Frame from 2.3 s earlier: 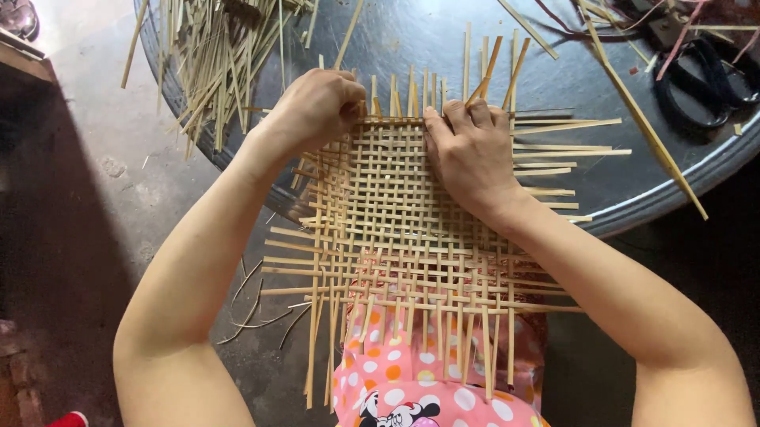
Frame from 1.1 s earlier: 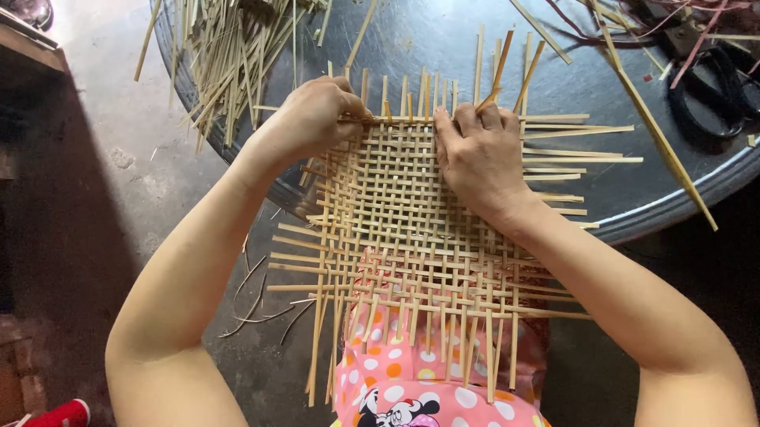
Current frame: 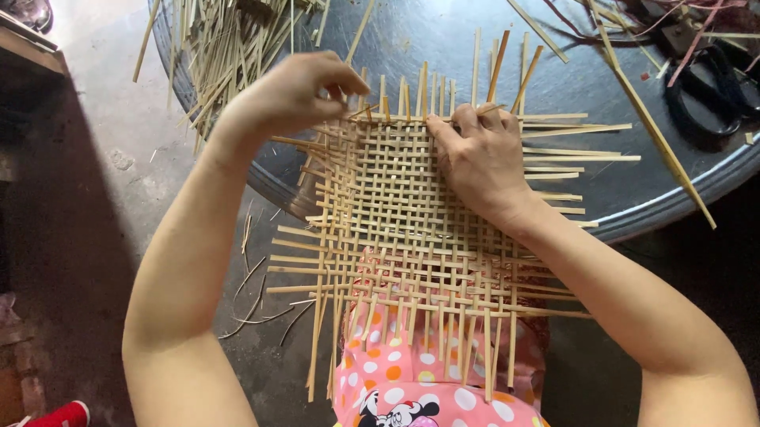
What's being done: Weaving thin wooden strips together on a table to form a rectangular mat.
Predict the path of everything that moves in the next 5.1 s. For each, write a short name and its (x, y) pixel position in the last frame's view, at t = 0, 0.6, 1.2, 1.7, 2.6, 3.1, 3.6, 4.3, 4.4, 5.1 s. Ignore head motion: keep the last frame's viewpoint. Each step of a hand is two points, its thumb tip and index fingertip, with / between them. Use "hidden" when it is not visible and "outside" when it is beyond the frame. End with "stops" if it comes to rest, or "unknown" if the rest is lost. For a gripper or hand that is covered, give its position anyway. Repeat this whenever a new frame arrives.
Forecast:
left hand: (340, 106)/(367, 96) (338, 95)/(328, 90) (349, 102)/(350, 107) (332, 103)/(348, 108) (268, 135)/(273, 165) (333, 136)/(348, 123) (329, 124)/(347, 120) (347, 146)/(345, 115) (347, 143)/(350, 106) (310, 107)/(342, 109)

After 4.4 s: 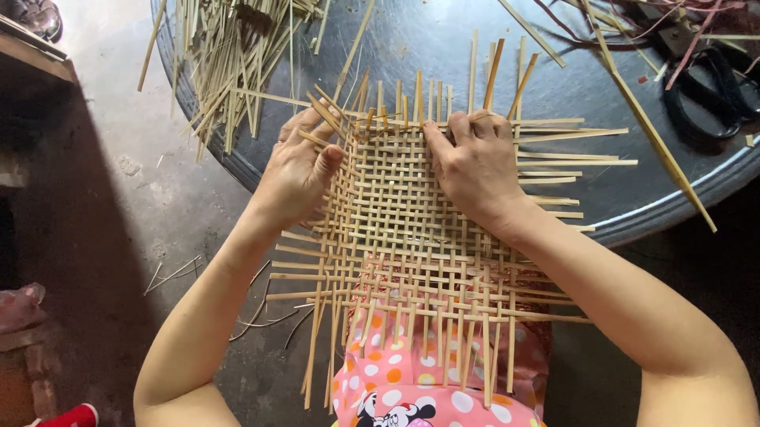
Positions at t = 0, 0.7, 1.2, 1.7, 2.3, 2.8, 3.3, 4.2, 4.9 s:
left hand: (341, 149)/(345, 112) (304, 114)/(338, 116) (296, 175)/(322, 113) (320, 140)/(327, 109) (333, 113)/(326, 122) (331, 118)/(329, 125) (326, 105)/(327, 119) (345, 101)/(330, 102) (335, 111)/(333, 101)

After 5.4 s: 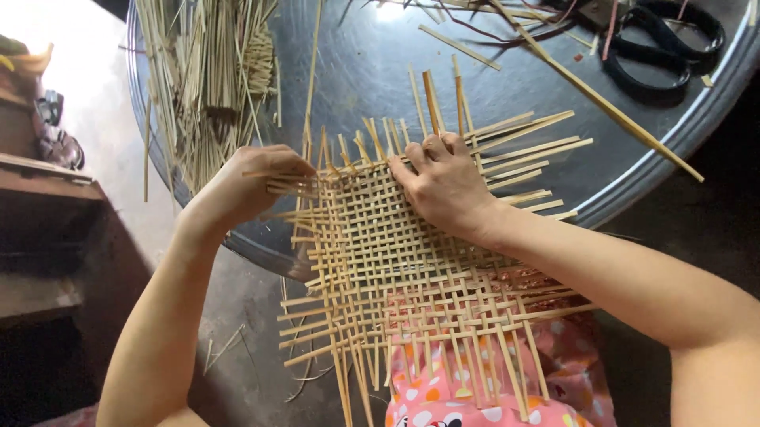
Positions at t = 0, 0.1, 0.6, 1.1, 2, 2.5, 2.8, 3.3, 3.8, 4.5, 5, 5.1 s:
left hand: (289, 178)/(309, 177) (281, 176)/(307, 176) (282, 179)/(306, 181) (297, 179)/(308, 171) (314, 170)/(312, 180) (310, 166)/(311, 167) (313, 166)/(311, 167) (313, 178)/(313, 177) (314, 178)/(311, 173) (296, 151)/(309, 153) (294, 155)/(317, 158) (294, 157)/(316, 161)

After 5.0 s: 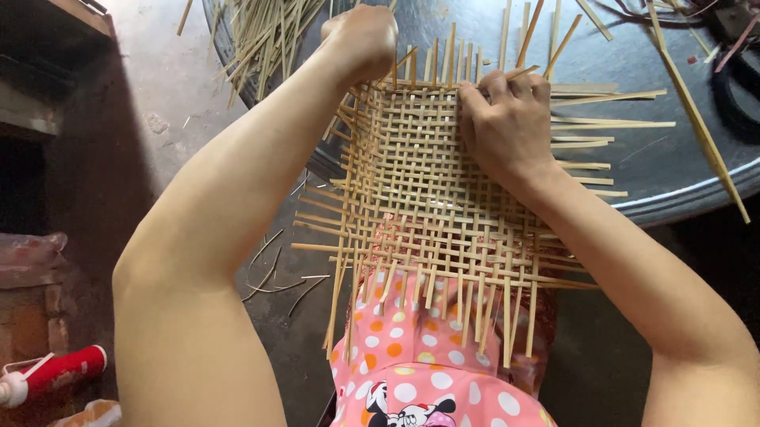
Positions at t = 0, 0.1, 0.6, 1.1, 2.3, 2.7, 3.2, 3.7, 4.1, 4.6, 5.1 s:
left hand: (355, 51)/(376, 64) (354, 54)/(375, 67) (373, 63)/(363, 71) (382, 76)/(361, 71) (372, 75)/(353, 71) (379, 58)/(366, 71) (367, 59)/(387, 67) (357, 55)/(378, 72) (373, 51)/(387, 62) (373, 44)/(382, 55) (351, 28)/(374, 39)

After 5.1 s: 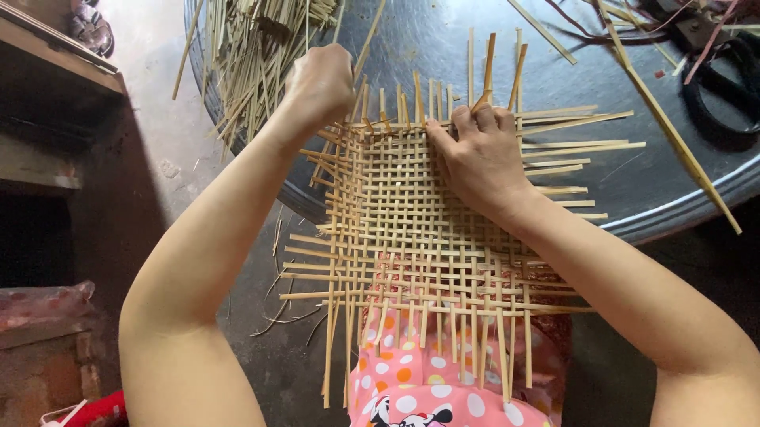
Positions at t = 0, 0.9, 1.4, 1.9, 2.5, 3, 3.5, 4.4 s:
left hand: (319, 83)/(340, 92) (377, 104)/(365, 109) (363, 93)/(360, 105) (366, 92)/(361, 105) (355, 95)/(357, 108) (353, 93)/(351, 103) (353, 94)/(356, 105) (364, 86)/(358, 95)
right hand: (440, 137)/(432, 122) (437, 138)/(430, 120) (438, 138)/(431, 121) (437, 133)/(431, 120) (374, 118)/(372, 108) (368, 94)/(365, 108) (372, 93)/(365, 104) (374, 90)/(373, 88)

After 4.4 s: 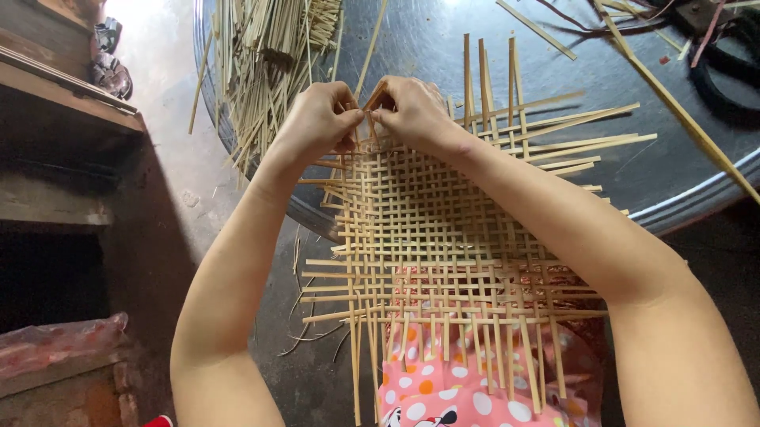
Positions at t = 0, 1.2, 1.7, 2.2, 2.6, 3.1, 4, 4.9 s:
left hand: (363, 111)/(358, 120) (363, 117)/(367, 123) (362, 120)/(360, 129) (362, 121)/(361, 133) (369, 123)/(365, 130) (363, 129)/(359, 116) (355, 131)/(354, 120) (367, 132)/(369, 115)
right hand: (373, 112)/(372, 111) (366, 112)/(361, 116) (384, 108)/(378, 109) (383, 110)/(377, 108) (392, 110)/(386, 115) (397, 121)/(395, 127) (395, 132)/(395, 135) (386, 133)/(397, 131)

